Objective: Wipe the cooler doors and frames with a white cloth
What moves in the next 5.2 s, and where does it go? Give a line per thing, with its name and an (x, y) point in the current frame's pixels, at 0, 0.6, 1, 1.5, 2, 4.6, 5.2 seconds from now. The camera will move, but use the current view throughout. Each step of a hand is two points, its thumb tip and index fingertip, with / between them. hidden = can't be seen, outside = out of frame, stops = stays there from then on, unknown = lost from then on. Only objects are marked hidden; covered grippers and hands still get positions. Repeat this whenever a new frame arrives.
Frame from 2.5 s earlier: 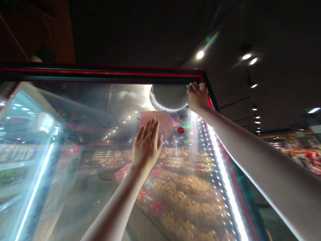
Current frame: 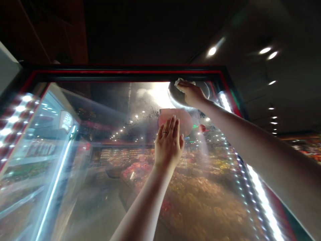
white cloth: (179, 83) (173, 82) (174, 83) (171, 83) (167, 83) (138, 84) (131, 85)
left hand: (179, 135)/(179, 118) (179, 136)/(179, 119) (177, 140)/(179, 120) (151, 137)/(152, 117) (153, 138)/(153, 118) (139, 145)/(138, 123) (120, 147)/(117, 126)
right hand: (184, 93)/(172, 85) (179, 92)/(167, 85) (178, 92)/(168, 85) (172, 91)/(164, 84) (170, 90)/(160, 84) (140, 89)/(131, 86) (133, 89)/(126, 87)

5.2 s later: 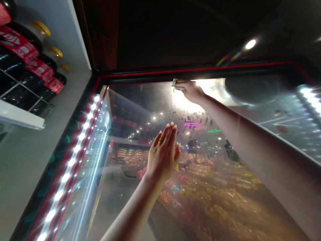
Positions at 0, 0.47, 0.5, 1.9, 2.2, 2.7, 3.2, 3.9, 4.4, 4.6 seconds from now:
white cloth: (176, 84) hidden hidden (156, 92) (150, 92) (156, 97) (161, 122) (144, 104) (134, 94) (146, 94)
left hand: (175, 144)/(177, 123) (177, 145)/(178, 125) (177, 145)/(178, 126) (175, 146)/(175, 128) (174, 146)/(174, 129) (173, 146)/(174, 129) (171, 135)/(154, 117) (139, 109)/(147, 100) (137, 97)/(142, 93) (143, 98)/(149, 94)

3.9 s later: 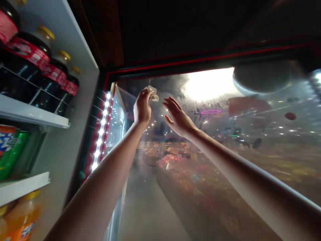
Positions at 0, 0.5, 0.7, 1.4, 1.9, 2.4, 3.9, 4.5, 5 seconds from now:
white cloth: (152, 94) (142, 85) (153, 82) (142, 77) (126, 82) (135, 80) (163, 75) (186, 75) (192, 75)
left hand: (148, 99)/(155, 89) (144, 87)/(149, 82) (151, 87)/(157, 82) (135, 84)/(144, 77) (123, 88)/(130, 83) (136, 86)/(141, 79) (158, 83)/(168, 77) (175, 84)/(188, 77) (182, 83)/(194, 75)
right hand: (165, 115)/(158, 102) (162, 112)/(162, 97) (161, 112)/(162, 98) (160, 113)/(160, 96) (160, 113)/(159, 96) (160, 113)/(159, 98) (176, 117)/(172, 102) (206, 117)/(208, 99) (206, 117)/(212, 96)

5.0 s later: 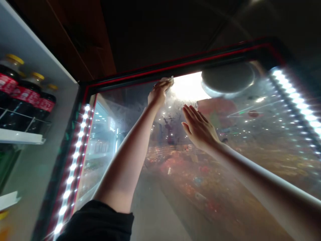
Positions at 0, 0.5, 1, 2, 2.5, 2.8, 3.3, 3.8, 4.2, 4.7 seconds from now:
white cloth: (170, 82) (178, 82) (184, 79) (205, 75) (224, 72) (227, 70) (237, 67) (239, 76) (246, 83) (233, 86)
left hand: (161, 90)/(172, 82) (169, 89)/(181, 81) (176, 87)/(187, 79) (201, 80)/(211, 74) (217, 79)/(228, 73) (220, 78)/(231, 71) (233, 75)/(242, 66) (237, 80)/(243, 75) (241, 88)/(251, 82) (224, 92)/(240, 88)
right hand: (183, 122)/(184, 102) (184, 122)/(182, 102) (214, 108)/(212, 89) (259, 104)/(246, 86) (275, 103)/(257, 84) (278, 104)/(261, 88) (277, 106)/(261, 93) (279, 106)/(261, 92) (277, 107)/(261, 90) (263, 117)/(252, 96)

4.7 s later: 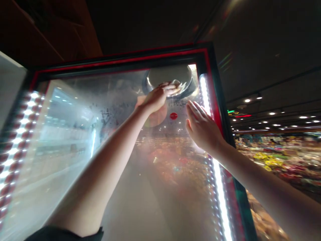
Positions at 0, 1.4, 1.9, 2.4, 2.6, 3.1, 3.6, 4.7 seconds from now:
white cloth: (176, 87) (147, 93) (139, 93) (129, 84) (118, 89) (111, 95) (107, 98) (97, 101)
left hand: (168, 92)/(182, 90) (138, 95)/(152, 93) (129, 97)/(144, 94) (124, 96)/(138, 90) (115, 95)/(126, 90) (107, 102)/(118, 99) (102, 104)/(113, 100) (92, 106)/(103, 102)
right hand: (187, 119)/(181, 99) (147, 120)/(143, 99) (136, 120)/(130, 98) (129, 123)/(130, 106) (127, 122)/(128, 104) (114, 123)/(111, 104) (107, 126)/(105, 109) (106, 127)/(104, 109)

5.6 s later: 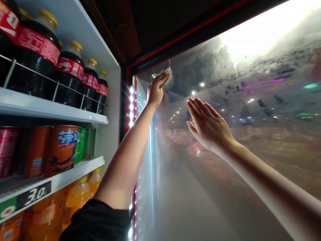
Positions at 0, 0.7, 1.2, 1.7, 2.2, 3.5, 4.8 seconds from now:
white cloth: (165, 76) (165, 89) (140, 82) (141, 86) (145, 89) (156, 98) (171, 91)
left hand: (163, 84)/(173, 76) (158, 95)/(168, 87) (139, 92)/(145, 82) (143, 94)/(145, 86) (144, 98)/(148, 88) (160, 105)/(161, 94) (165, 101)/(177, 89)
right hand: (188, 121)/(185, 99) (188, 122)/(187, 98) (188, 122)/(187, 98) (188, 122)/(185, 98) (188, 123)/(184, 98) (205, 123)/(200, 95) (204, 124)/(203, 103)

